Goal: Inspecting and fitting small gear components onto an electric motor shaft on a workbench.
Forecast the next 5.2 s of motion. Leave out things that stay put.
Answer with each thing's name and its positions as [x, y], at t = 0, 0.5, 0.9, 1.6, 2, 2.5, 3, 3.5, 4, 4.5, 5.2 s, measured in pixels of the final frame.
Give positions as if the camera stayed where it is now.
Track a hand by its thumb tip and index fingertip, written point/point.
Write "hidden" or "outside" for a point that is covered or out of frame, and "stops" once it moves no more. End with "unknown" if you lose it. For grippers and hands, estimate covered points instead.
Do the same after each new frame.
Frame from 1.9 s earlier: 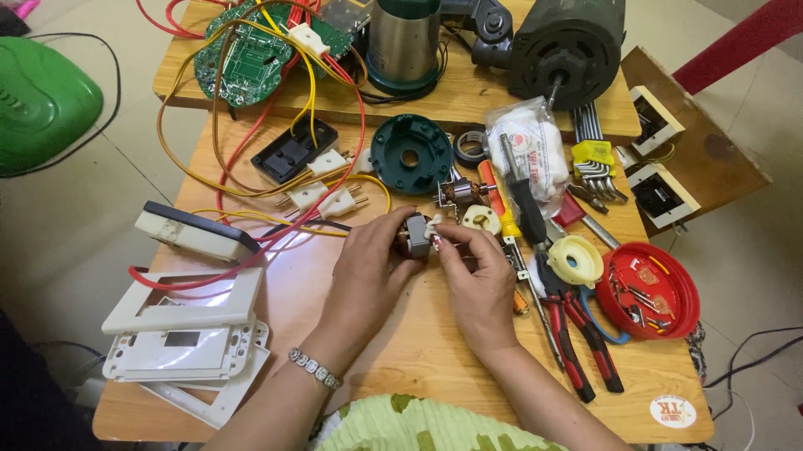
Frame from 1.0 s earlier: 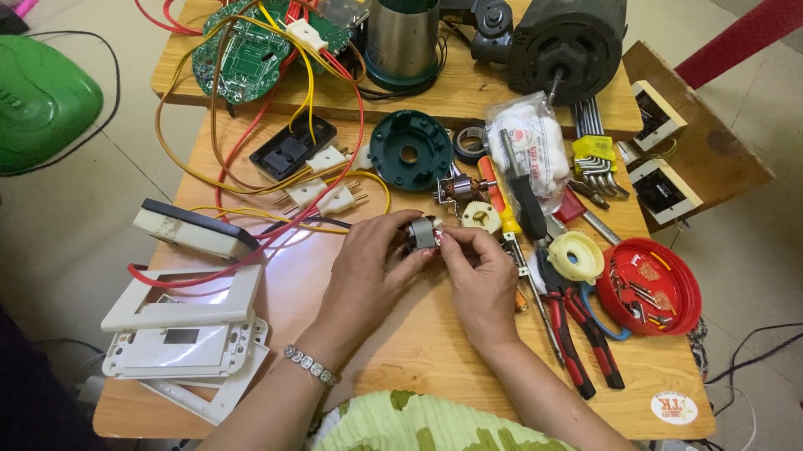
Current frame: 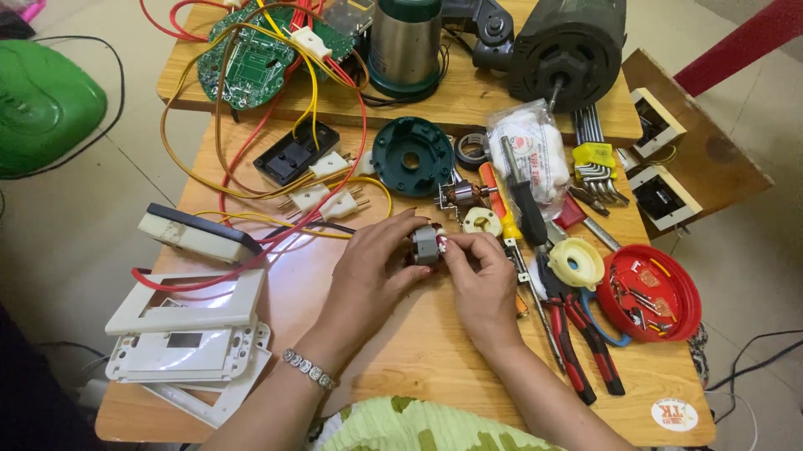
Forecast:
left hand: [431, 271]/[424, 215] [437, 273]/[429, 219] [435, 273]/[427, 219] [434, 273]/[428, 221] [437, 275]/[433, 223] [437, 261]/[429, 217] [434, 270]/[431, 214] [435, 261]/[422, 216] [429, 266]/[410, 207] [430, 269]/[418, 210] [434, 279]/[429, 217]
right hand: [449, 241]/[442, 241] [461, 239]/[452, 241] [454, 241]/[455, 229] [456, 241]/[449, 231] [460, 241]/[457, 235] [452, 241]/[449, 235] [454, 240]/[449, 233] [454, 243]/[451, 230] [451, 242]/[448, 230] [454, 239]/[446, 230] [457, 241]/[453, 232]

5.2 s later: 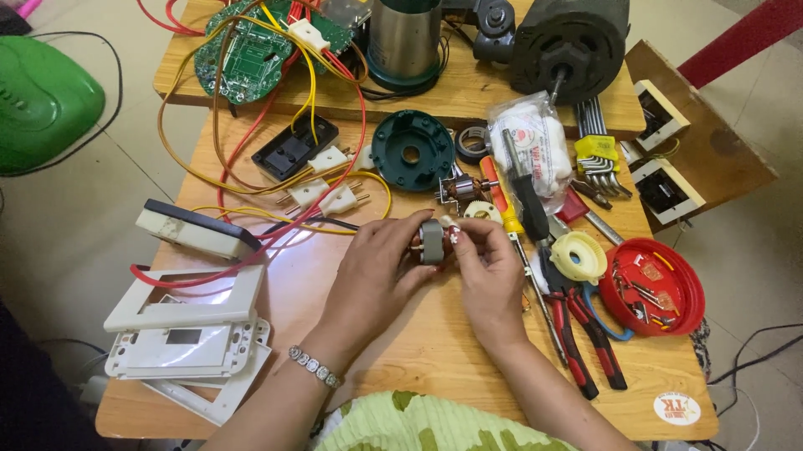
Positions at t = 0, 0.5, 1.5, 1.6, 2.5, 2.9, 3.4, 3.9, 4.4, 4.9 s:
gray motor stator with copper windings: [432, 242] [424, 234] [425, 236] [425, 238] [419, 232] [416, 230] [419, 232] [411, 225] [419, 236] [421, 234]
small off-white piece: [447, 223] [444, 223] [446, 222] [445, 223] [431, 232] [428, 230] [432, 229] stops
left hand: [434, 273]/[430, 211] [435, 264]/[415, 211] [443, 279]/[425, 206] [434, 273]/[423, 203] [432, 264]/[418, 204] [426, 260]/[416, 206] [428, 259]/[418, 209] [419, 241]/[404, 198] [429, 266]/[415, 206] [429, 264]/[413, 204]
right hand: [458, 234]/[453, 225] [451, 236]/[451, 227] [448, 236]/[454, 225] [448, 237]/[454, 225] [443, 240]/[440, 227] [441, 242]/[439, 230] [443, 242]/[441, 229] [445, 238]/[442, 229] stops

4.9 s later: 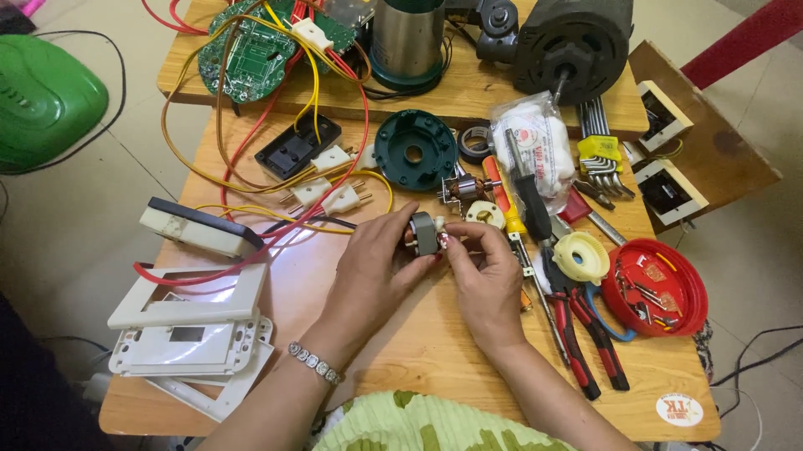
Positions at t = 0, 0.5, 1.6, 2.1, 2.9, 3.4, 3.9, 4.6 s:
left hand: [432, 262]/[416, 203] [432, 257]/[410, 203] [433, 257]/[408, 203] [433, 257]/[409, 198] [433, 263]/[424, 202] [438, 267]/[422, 208] [431, 267]/[422, 208] [436, 263]/[428, 214]

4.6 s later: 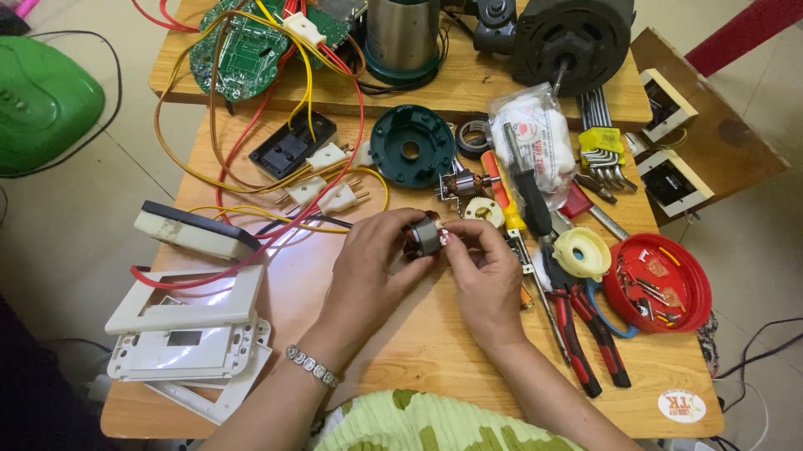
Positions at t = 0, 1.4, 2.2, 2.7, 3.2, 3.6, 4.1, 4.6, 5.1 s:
left hand: [433, 263]/[424, 213] [432, 263]/[418, 213] [429, 254]/[412, 204] [438, 265]/[423, 210] [427, 250]/[430, 208] [425, 245]/[425, 204] stops

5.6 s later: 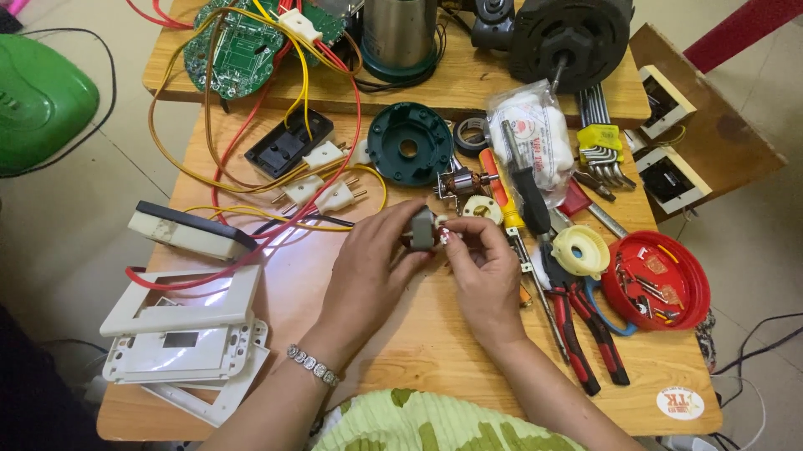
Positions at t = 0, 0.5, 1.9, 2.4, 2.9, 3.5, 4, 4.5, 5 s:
gray motor stator with copper windings: [422, 229] [426, 231] [427, 232] [427, 232] [432, 241] [425, 232] [431, 238] [417, 228] [421, 234]
left hand: [427, 257]/[423, 197] [435, 253]/[423, 204] [433, 260]/[424, 203] [431, 261]/[425, 207] [429, 270]/[438, 216] [428, 261]/[420, 206] [429, 266]/[431, 214] [426, 255]/[409, 204] [431, 268]/[417, 209]

